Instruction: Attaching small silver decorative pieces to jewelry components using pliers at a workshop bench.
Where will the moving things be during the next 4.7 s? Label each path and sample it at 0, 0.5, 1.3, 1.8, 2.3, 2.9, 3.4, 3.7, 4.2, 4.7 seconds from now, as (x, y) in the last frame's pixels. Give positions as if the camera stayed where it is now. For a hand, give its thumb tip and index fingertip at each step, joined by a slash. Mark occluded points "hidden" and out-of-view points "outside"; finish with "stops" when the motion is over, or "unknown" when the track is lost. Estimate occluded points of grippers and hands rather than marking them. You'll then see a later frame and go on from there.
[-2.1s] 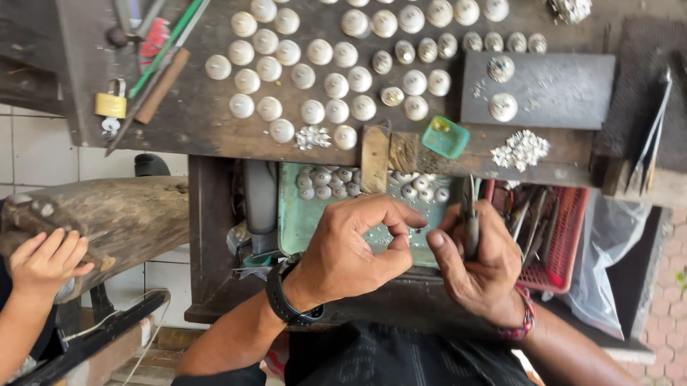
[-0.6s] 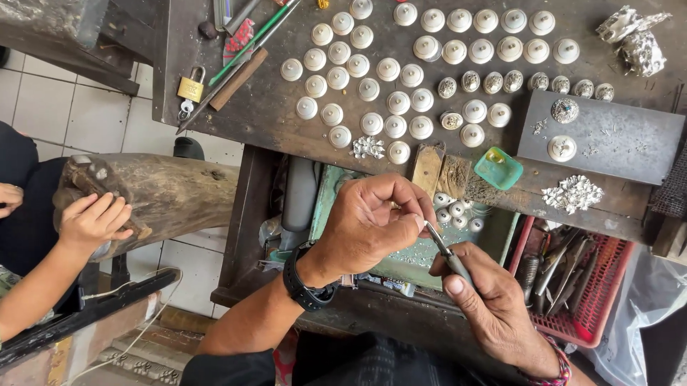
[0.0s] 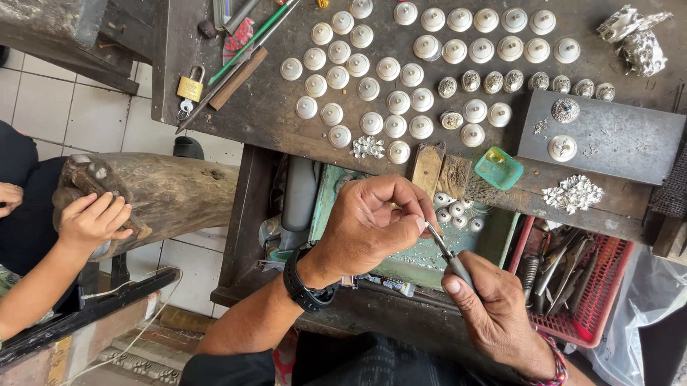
gray metal pliers: (452, 261) (522, 290) (525, 268) (455, 262) (452, 264) (452, 263) (452, 265) (518, 292) (525, 293) (510, 303)
tiny silver decorative piece: (426, 224) (470, 266) (472, 265) (434, 226) (430, 227) (429, 227) (431, 227) (452, 253) (474, 270) (469, 268)
left hand: (422, 224)/(415, 229) (465, 260)/(461, 264) (463, 264)/(463, 266) (430, 230)/(425, 237) (426, 230)/(420, 235) (427, 230)/(421, 233) (427, 230)/(421, 235) (446, 254)/(441, 260) (469, 269)/(467, 272) (463, 268)/(463, 270)
right hand: (451, 278)/(456, 294) (473, 276)/(508, 284) (480, 266)/(504, 289) (457, 286)/(436, 285) (455, 287)/(440, 296) (454, 286)/(436, 290) (451, 287)/(447, 294) (473, 287)/(503, 303) (478, 276)/(512, 281) (477, 278)/(512, 303)

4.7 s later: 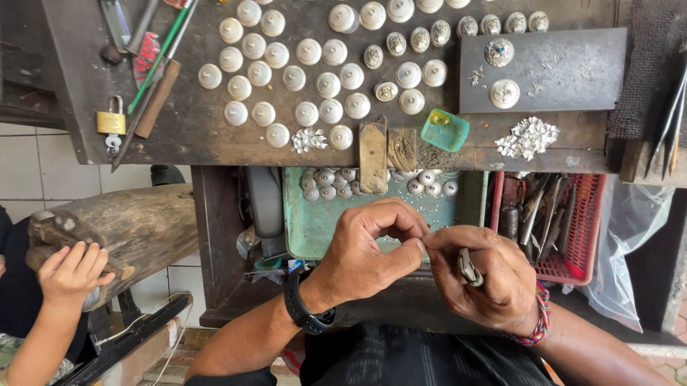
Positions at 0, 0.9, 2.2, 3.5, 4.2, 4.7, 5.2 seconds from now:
gray metal pliers: (470, 268) (410, 246) (474, 270) (466, 240) (404, 244) stops
tiny silver decorative piece: (424, 241) (375, 213) (421, 250) (403, 237) (367, 212) stops
left hand: (419, 242)/(417, 245) (373, 216)/(368, 222) (417, 249)/(417, 251) (400, 232)/(401, 236) (362, 210)/(356, 221) stops
right hand: (435, 249)/(472, 268) (412, 270)/(400, 271) (430, 251)/(430, 238) (426, 252)/(447, 274) (406, 268)/(405, 279) (404, 267)/(402, 276) (401, 267)/(397, 270)

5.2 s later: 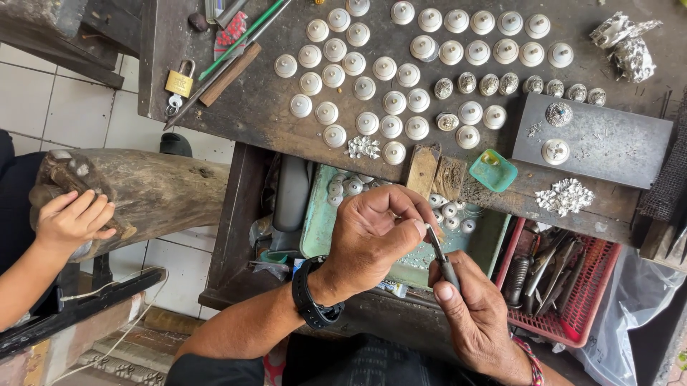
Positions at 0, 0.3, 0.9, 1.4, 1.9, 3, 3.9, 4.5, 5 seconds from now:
gray metal pliers: (444, 265) (445, 265) (508, 263) (502, 250) (488, 267) (512, 322) (482, 299) (484, 282) (480, 276)
tiny silver decorative piece: (426, 226) (428, 226) (452, 271) (448, 262) (411, 186) hidden hidden hidden hidden
left hand: (423, 225)/(415, 232) (423, 225)/(415, 233) (446, 269)/(446, 270) (441, 260)/(439, 266) (402, 182)/(408, 190) (635, 199)/(654, 210) (358, 122)/(361, 108) (335, 134)/(350, 128) (347, 146)/(360, 130)
right hand: (445, 286)/(431, 290) (442, 286)/(432, 285) (470, 271)/(480, 282) (466, 259)/(475, 266) (462, 276)/(480, 293) (544, 324)/(532, 330) (456, 284)/(477, 301) (449, 269)/(458, 283) (448, 267)/(460, 275)

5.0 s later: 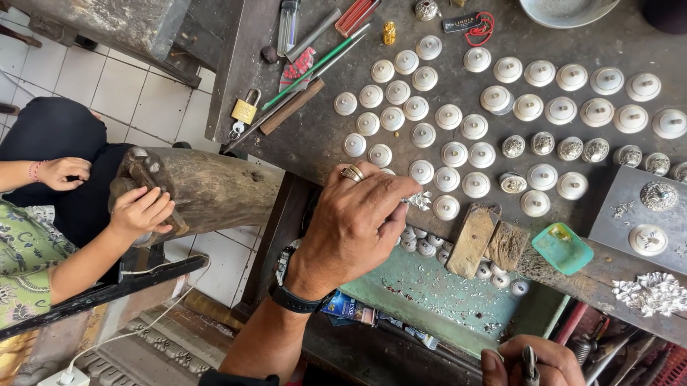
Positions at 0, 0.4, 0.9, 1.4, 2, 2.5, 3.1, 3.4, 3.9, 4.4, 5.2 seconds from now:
gray metal pliers: (529, 368) (530, 375) (535, 381) outside (609, 382) (589, 359) (496, 349) (493, 348) (491, 348) (490, 346) (577, 355)
tiny silver decorative piece: hidden hidden (420, 211) (531, 370) (527, 368) (513, 363) (484, 315) (484, 313) (483, 314) (481, 315) (508, 356)
left hand: (398, 202)/(414, 191) (402, 198)/(412, 187) (412, 205)/(415, 206) (519, 353)/(508, 331) (515, 357)/(518, 353) (502, 357)/(492, 360) (478, 311)/(474, 317) (475, 310)/(468, 317) (475, 308)/(466, 316) (476, 311)/(466, 319) (498, 357)/(493, 364)
right hand: (492, 346)/(504, 360) (493, 349)/(500, 373) (498, 359)/outside (529, 380)/outside (531, 372)/outside (516, 366)/outside (493, 385)/(473, 383) (487, 381)/(473, 384) (487, 382)/(471, 382) (483, 375)/(468, 365) (526, 353)/outside

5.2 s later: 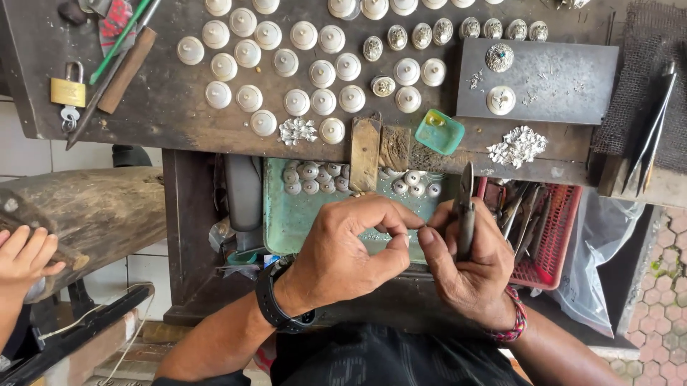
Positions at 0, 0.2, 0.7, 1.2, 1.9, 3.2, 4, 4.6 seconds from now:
gray metal pliers: (466, 212) (470, 222) (470, 252) (404, 236) (400, 238) (489, 246) (444, 240) (399, 244)
tiny silver decorative piece: (409, 235) (410, 232) (417, 240) (370, 205) (367, 207) (428, 244) (393, 225) (371, 210)
left hand: (402, 241)/(398, 247) (401, 234)/(398, 239) (411, 234)/(412, 243) (363, 203)/(362, 207) (363, 206)/(358, 211) (420, 244)/(418, 248) (389, 226)/(384, 231) (367, 211)/(362, 220)
right hand: (428, 229)/(448, 252) (426, 232)/(453, 259) (421, 242)/(446, 249) (407, 264)/(396, 273) (400, 264)/(390, 267) (437, 245)/(468, 270) (416, 265)/(432, 283) (401, 273)/(398, 285)

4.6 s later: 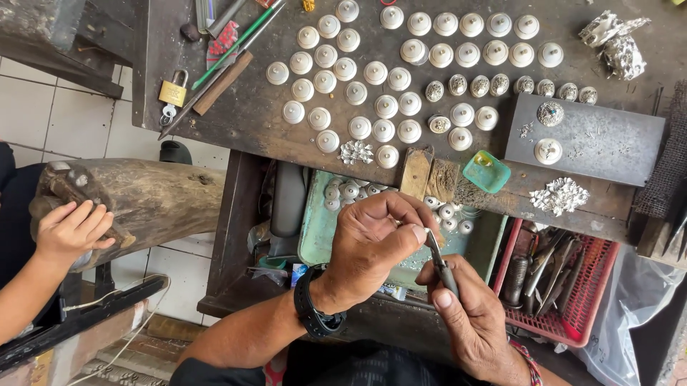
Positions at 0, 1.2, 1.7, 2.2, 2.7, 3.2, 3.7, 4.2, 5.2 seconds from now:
gray metal pliers: (441, 267) (482, 279) (527, 297) (512, 284) (443, 266) (442, 267) (447, 269) (531, 297) (530, 284)
tiny silver decorative piece: (427, 229) (440, 241) (464, 273) (460, 262) (429, 229) (427, 231) (431, 233) (471, 270) (468, 274)
left hand: (422, 230)/(418, 237) (436, 241)/(436, 247) (458, 269)/(457, 274) (451, 257)/(451, 263) (422, 227)/(420, 235) (421, 228)/(418, 236) (425, 230)/(423, 240) (463, 266)/(460, 270) (458, 269)/(460, 272)
right hand: (442, 294)/(435, 307) (463, 295)/(462, 297) (473, 280)/(502, 310) (466, 284)/(491, 307) (444, 292)/(422, 284) (444, 292)/(427, 291) (445, 291)/(434, 289) (476, 280)/(507, 310) (472, 278)/(505, 309)

